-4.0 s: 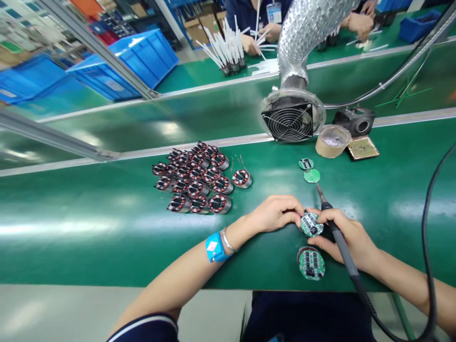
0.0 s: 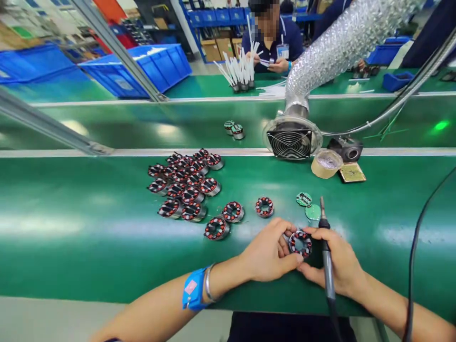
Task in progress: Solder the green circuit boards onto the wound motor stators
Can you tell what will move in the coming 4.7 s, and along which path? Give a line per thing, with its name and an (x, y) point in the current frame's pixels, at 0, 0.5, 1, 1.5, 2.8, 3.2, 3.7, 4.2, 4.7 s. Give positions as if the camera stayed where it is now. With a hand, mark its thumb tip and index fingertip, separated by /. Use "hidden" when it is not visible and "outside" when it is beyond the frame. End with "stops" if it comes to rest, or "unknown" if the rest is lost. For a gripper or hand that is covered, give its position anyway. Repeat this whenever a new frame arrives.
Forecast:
soldering iron: (327, 258) (325, 254) (327, 249) (334, 228) (331, 248) (336, 257) (375, 287) (368, 310) (366, 311)
wound motor stator: (300, 244) (306, 243) (305, 238) (305, 241) (308, 243) stops
round green circuit board: (313, 213) (313, 213) (313, 213) (319, 217) (311, 240) stops
left hand: (301, 259)/(297, 235) (287, 231)/(281, 235) (287, 222)/(280, 227) (284, 262)/(284, 248) (307, 243)/(307, 244) (307, 243)/(305, 244) (302, 243)/(301, 246) stops
right hand: (304, 259)/(310, 237) (309, 254)/(309, 236) (313, 252)/(314, 233) (325, 227)/(320, 212) (318, 248)/(305, 233) (319, 242)/(313, 242) (352, 268)/(340, 243) (353, 289)/(335, 274) (355, 294)/(336, 279)

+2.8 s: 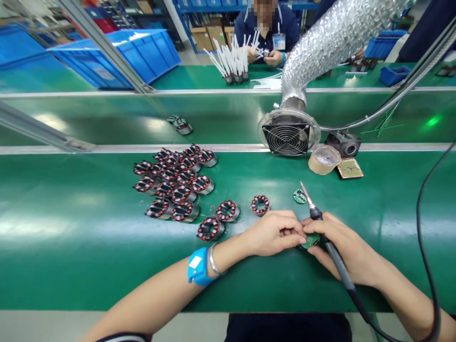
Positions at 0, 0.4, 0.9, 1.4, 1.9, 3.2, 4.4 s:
soldering iron: (331, 247) (336, 257) (377, 289) (370, 313) (368, 314) (335, 265) (376, 330)
left hand: (306, 242)/(305, 243) (305, 242)/(304, 243) (301, 242)/(300, 246) (299, 241)/(299, 245) (299, 240)/(299, 244) (306, 250)/(302, 252) (301, 247)/(301, 254)
right hand: (317, 247)/(304, 232) (318, 242)/(312, 242) (353, 268)/(341, 244) (354, 290)/(336, 276) (355, 295)/(337, 282) (321, 251)/(307, 246) (359, 303)/(337, 287)

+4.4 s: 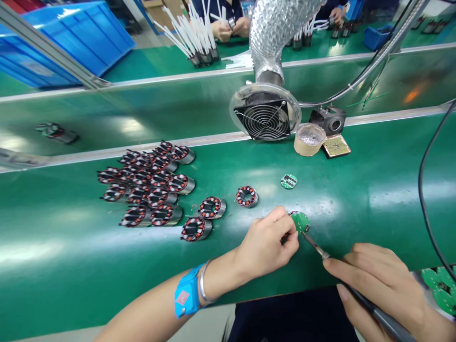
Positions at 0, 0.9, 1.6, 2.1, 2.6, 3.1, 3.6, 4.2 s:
soldering iron: (365, 302) (328, 239) (327, 230) (329, 235) (366, 252) (365, 254) (343, 238) (335, 222)
left hand: (291, 232)/(291, 238) (286, 251)/(292, 236) (299, 230)/(292, 232) (287, 222)/(284, 226) (284, 222)/(283, 228) (283, 223)/(283, 228) (283, 222)/(282, 227) (287, 240)/(287, 215)
right hand: (348, 278)/(326, 267) (309, 230)/(297, 222) (306, 218)/(297, 214) (311, 222)/(295, 216) (339, 247)/(323, 241) (340, 248)/(320, 243) (322, 223)/(311, 220) (309, 224)/(307, 210)

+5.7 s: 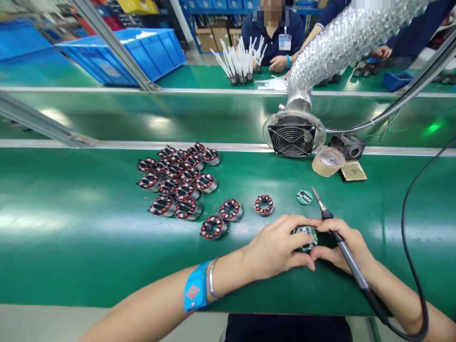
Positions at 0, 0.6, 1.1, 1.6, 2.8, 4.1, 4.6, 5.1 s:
soldering iron: (341, 243) (330, 256) (324, 261) (324, 255) (331, 258) (333, 255) (334, 256) (327, 224)
wound motor stator: (304, 240) (308, 248) (304, 248) (307, 245) (308, 244) (311, 242) (298, 256) (298, 256)
wound motor stator: (264, 205) (264, 205) (264, 205) (264, 205) (264, 205) (264, 205) (264, 205) (289, 219)
round green circuit board: (305, 237) (308, 245) (306, 244) (309, 242) (309, 241) (310, 239) (300, 256) (300, 256)
fume extractor fan with foil duct: (294, 134) (294, 134) (294, 134) (295, 138) (299, 153) stops
left hand: (317, 270)/(314, 245) (309, 254)/(313, 238) (313, 254)/(316, 238) (279, 144)/(274, 118) (301, 239)/(296, 236) (302, 237)/(297, 234) (283, 231)/(285, 227) (287, 230)/(293, 206)
right hand: (311, 255)/(320, 232) (304, 252)/(314, 233) (310, 253)/(311, 232) (310, 253)/(315, 234) (308, 254)/(316, 236) (308, 252)/(314, 235) (308, 264)/(318, 238) (315, 211)/(315, 205)

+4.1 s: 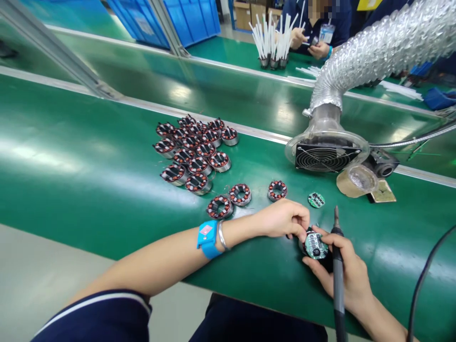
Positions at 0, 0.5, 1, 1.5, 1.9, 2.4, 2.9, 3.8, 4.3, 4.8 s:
soldering iron: (338, 268) (340, 269) (336, 234) (335, 250) (338, 249) (338, 250) (336, 250) (333, 250) (321, 213) (330, 250)
wound motor stator: (316, 248) (301, 261) stops
wound motor stator: (277, 191) (277, 191) (297, 219) (305, 226) (314, 232) (313, 234) (316, 232) (316, 233) (318, 237) (319, 241)
round green circuit board: (316, 245) (303, 262) stops
left hand: (307, 241)/(303, 236) (291, 230)/(293, 226) (294, 229)/(305, 206) (297, 227)/(304, 216) (287, 206)/(287, 202) (297, 210)/(295, 217) (299, 214)/(294, 200) (305, 232)/(298, 227) unknown
right hand: (310, 257)/(321, 242) (310, 270)/(326, 246) (325, 217)/(327, 212) (312, 241)/(320, 231) (311, 245)/(323, 230) (312, 247)/(323, 229) (314, 248)/(322, 231) (318, 248)/(320, 231) (307, 247)/(306, 224) (313, 259)/(314, 233)

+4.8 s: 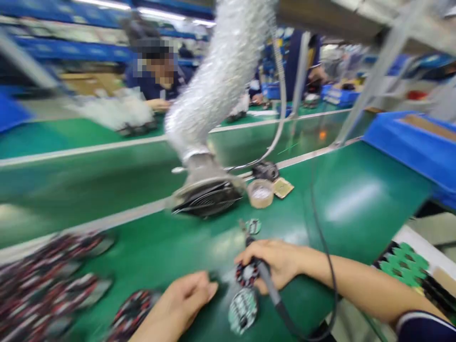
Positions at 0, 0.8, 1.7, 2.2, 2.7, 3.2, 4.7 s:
soldering iron: (262, 269) (279, 240) (264, 275) (268, 269) (269, 258) (268, 267) (273, 326)
wound motor stator: (247, 273) (237, 276) (239, 274) (240, 273) (243, 273) (242, 271) (246, 271)
round green circuit board: (253, 227) (254, 239) (248, 266) (250, 266) (250, 266) (250, 264) (254, 264)
left hand: (218, 287)/(190, 312) (220, 270)/(218, 263) (226, 283)/(234, 263) (244, 293)/(245, 255) (229, 276)/(235, 274) (249, 280)/(242, 280) (236, 276)/(235, 282)
right hand: (254, 293)/(239, 269) (255, 238)/(257, 230) (244, 282)/(240, 271) (252, 276)/(242, 266) (255, 276)/(242, 258) (252, 267)/(237, 264) (268, 313)/(244, 309)

